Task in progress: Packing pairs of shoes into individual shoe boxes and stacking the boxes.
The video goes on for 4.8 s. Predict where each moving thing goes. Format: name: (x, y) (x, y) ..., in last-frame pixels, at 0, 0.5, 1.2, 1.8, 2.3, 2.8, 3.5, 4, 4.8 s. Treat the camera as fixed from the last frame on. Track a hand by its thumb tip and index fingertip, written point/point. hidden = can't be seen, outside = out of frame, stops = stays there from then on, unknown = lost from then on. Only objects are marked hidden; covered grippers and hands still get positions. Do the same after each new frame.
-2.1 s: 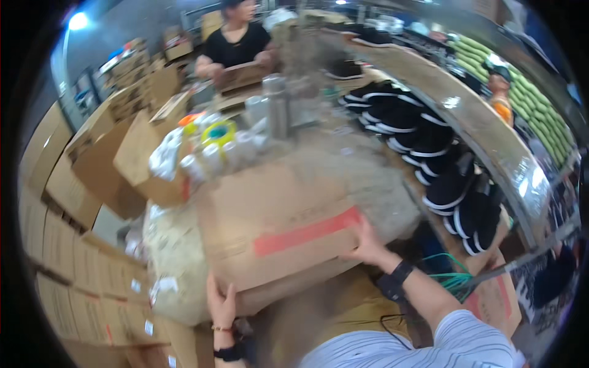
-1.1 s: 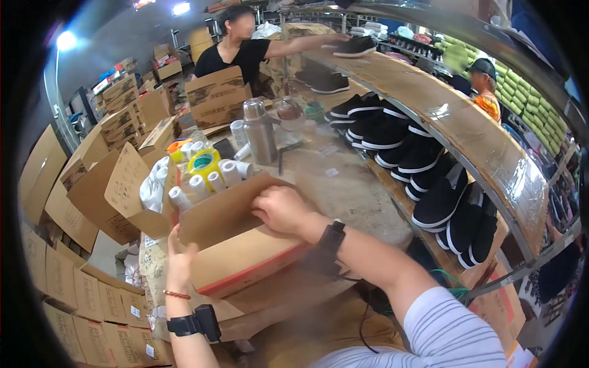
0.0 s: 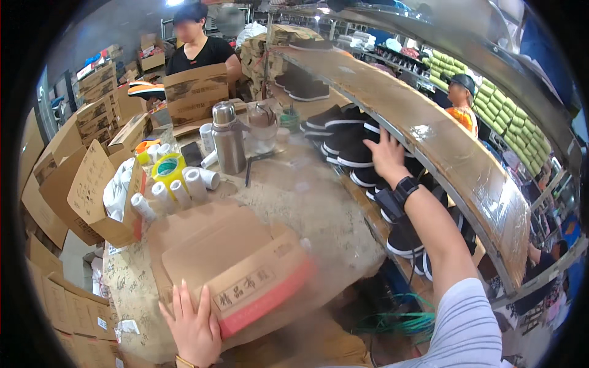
brown shoe box with red stripe: (244, 273) (242, 275) (181, 262) (172, 262) (172, 262) (174, 270) (191, 271) (203, 264) hidden
black slip-on shoe with white sole: (385, 131) (380, 136) (324, 239) (327, 244) (200, 251) (183, 294) hidden hidden hidden
black slip-on shoe with white sole: hidden hidden (363, 215) (349, 293) (314, 253) (175, 231) hidden hidden hidden
left hand: (206, 316)/(199, 290) (218, 320)/(207, 292) (198, 308)/(192, 293) (249, 317)/(244, 300) (176, 296)/(174, 280) (141, 291)/(130, 276) (139, 303)/(142, 292) (194, 303)/(164, 267) unknown
right hand: (369, 151)/(367, 142) (382, 158)/(382, 149) (344, 228)/(349, 209) (349, 230)/(343, 234) (326, 243)/(293, 234) (213, 234)/(199, 228) (230, 224)/(226, 195) (235, 245)/(224, 212) (168, 331)/(152, 319)

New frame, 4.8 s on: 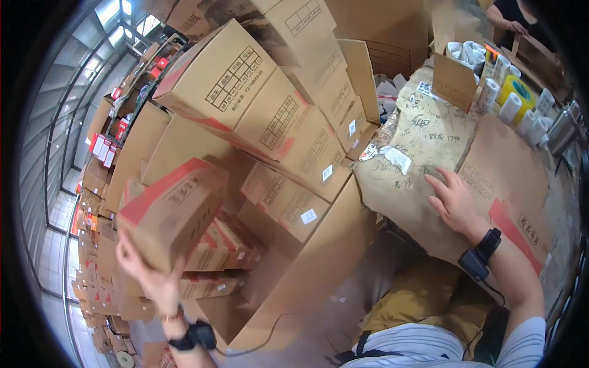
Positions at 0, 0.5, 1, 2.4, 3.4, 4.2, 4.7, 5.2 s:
brown shoe box with red stripe: (504, 193) (504, 193) (504, 193) (536, 206) (534, 241) (531, 257) (538, 208) (563, 221)
left hand: (185, 256)/(119, 230) (225, 190)/(219, 178) (257, 199)/(254, 186) (511, 139)/(511, 135) (524, 187)/(540, 161) (511, 255)/(530, 233) (502, 235)/(520, 233) (550, 242)/(568, 221)
right hand: (433, 201)/(429, 178) (415, 212)/(417, 179) (425, 200)/(429, 168) (569, 232)/(575, 219) (569, 255)/(579, 242) unknown

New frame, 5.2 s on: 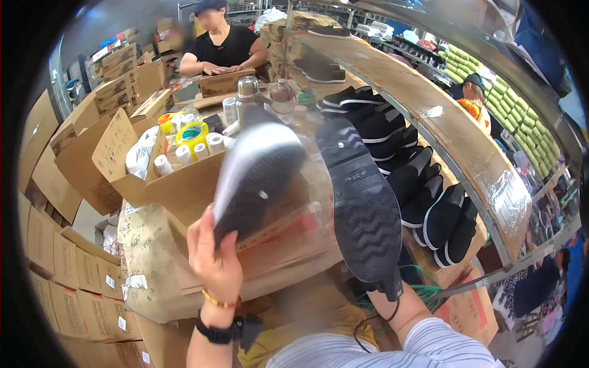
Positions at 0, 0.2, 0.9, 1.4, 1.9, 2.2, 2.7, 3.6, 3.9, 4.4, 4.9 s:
brown shoe box with red stripe: (225, 212) (225, 212) (225, 212) (234, 224) (226, 227) (233, 248) hidden hidden hidden hidden hidden
brown shoe box with red stripe: (281, 253) (281, 253) (281, 253) (281, 253) (281, 253) (281, 253) (281, 253) (281, 253) (281, 253) (233, 231) (222, 236)
black slip-on shoe with white sole: (258, 179) (255, 226) (245, 234) hidden hidden hidden hidden hidden hidden hidden hidden
black slip-on shoe with white sole: (362, 207) (346, 208) (232, 209) hidden hidden hidden hidden hidden hidden hidden hidden
left hand: (234, 236)/(221, 209) (244, 241)/(243, 223) (194, 233)/(176, 208) (172, 244)/(175, 234) (230, 258)/(216, 217) (210, 280)/(188, 261) unknown
right hand: (334, 212)/(328, 202) (332, 207)/(323, 197) (301, 166)/(299, 157) (290, 200)/(277, 170) (285, 212)/(274, 181) (319, 196)/(300, 197) (150, 325)/(135, 307) (158, 322)/(140, 296) (158, 309)/(145, 286) (301, 265)/(309, 231) (318, 214)/(314, 190)

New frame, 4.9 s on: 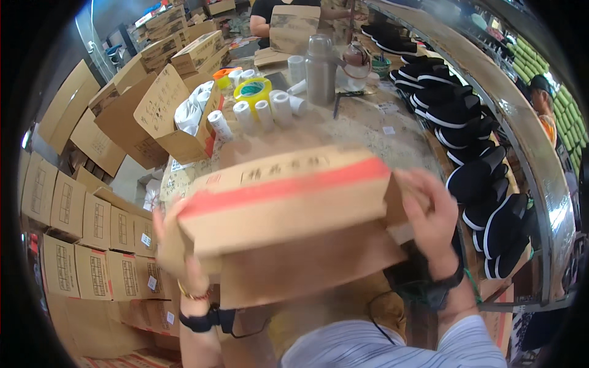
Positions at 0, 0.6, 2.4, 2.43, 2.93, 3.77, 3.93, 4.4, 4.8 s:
brown shoe box with red stripe: (285, 207) (291, 175) (296, 178) (295, 183) (290, 176) (301, 171) (276, 151) (273, 184) (273, 184)
black slip-on shoe with white sole: hidden hidden hidden hidden hidden (481, 146) (471, 152) (333, 151) (286, 214)
black slip-on shoe with white sole: hidden hidden hidden hidden hidden (490, 176) (474, 200) (417, 204) (396, 191)
left hand: (206, 236)/(180, 198) (252, 188)/(219, 143) (299, 145)/(284, 136) (301, 144)/(287, 135) (266, 183)/(252, 164) (270, 180)/(262, 157) (266, 209)/(265, 188) (296, 209)/(286, 169) (241, 207)/(241, 200)
right hand: (400, 199)/(401, 172) (376, 131)/(377, 122) (312, 113)/(324, 103) (336, 107)/(347, 99) (477, 146)/(481, 139) (498, 133)/(509, 128) (490, 156)/(490, 160) (392, 200)/(382, 197) (369, 188)/(359, 190)

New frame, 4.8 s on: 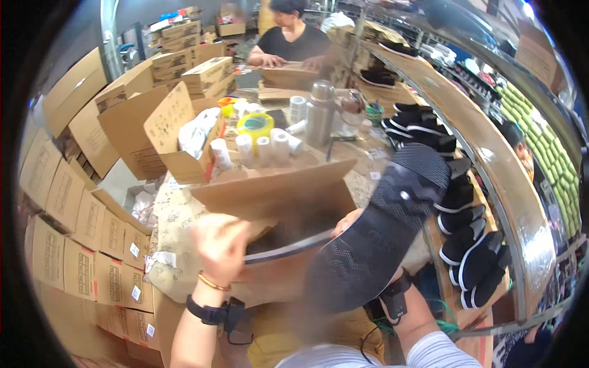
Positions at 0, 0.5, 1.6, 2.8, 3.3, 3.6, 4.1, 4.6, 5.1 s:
brown shoe box with red stripe: (281, 216) (263, 207) (281, 239) hidden hidden hidden hidden hidden hidden
brown shoe box with red stripe: (281, 278) (281, 278) (281, 278) (281, 278) (281, 278) (268, 234) (254, 243) (294, 217) (300, 225)
black slip-on shoe with white sole: (379, 230) (260, 221) hidden hidden hidden hidden hidden hidden hidden
left hand: (239, 235)/(241, 228) (215, 224)/(211, 201) (265, 254)/(239, 220) unknown
right hand: (357, 227)/(348, 228) (314, 214)/(307, 211) (359, 212)/(351, 191) (281, 293)/(275, 291) (328, 255)/(326, 251) (349, 272)/(352, 243) (354, 261)/(353, 237) (295, 217)/(291, 205) (319, 203)/(320, 171)

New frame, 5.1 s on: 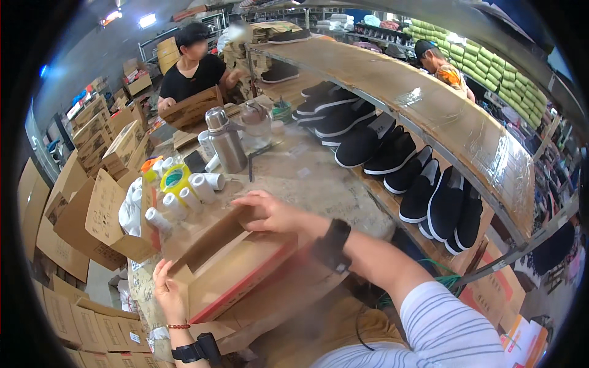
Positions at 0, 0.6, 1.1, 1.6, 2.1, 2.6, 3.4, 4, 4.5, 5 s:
brown shoe box with red stripe: (235, 262) (238, 249) (246, 242) (210, 242) (181, 275) (181, 275) (195, 282) outside outside hidden
black slip-on shoe with white sole: (364, 141) (364, 141) (344, 125) (356, 203) (242, 238) (240, 272) hidden hidden hidden hidden
black slip-on shoe with white sole: (390, 153) (390, 153) (362, 143) (385, 164) (340, 228) (220, 252) hidden hidden hidden hidden
left hand: (171, 276)/(171, 266) (201, 292)/(189, 269) (231, 289)/(214, 264) (232, 300)/(225, 280) (243, 286)/(213, 258) (194, 290)/(191, 280) (232, 296)/(207, 255) outside/(184, 358) unknown
right hand: (251, 230)/(237, 200) (317, 156)/(320, 138) (351, 117)/(361, 119) (373, 161)/(358, 162) (336, 242)/(318, 238) (276, 202)/(271, 203) (280, 254)/(242, 228) (297, 246)/(271, 254) (238, 354)/(232, 356) (315, 256)/(313, 233)

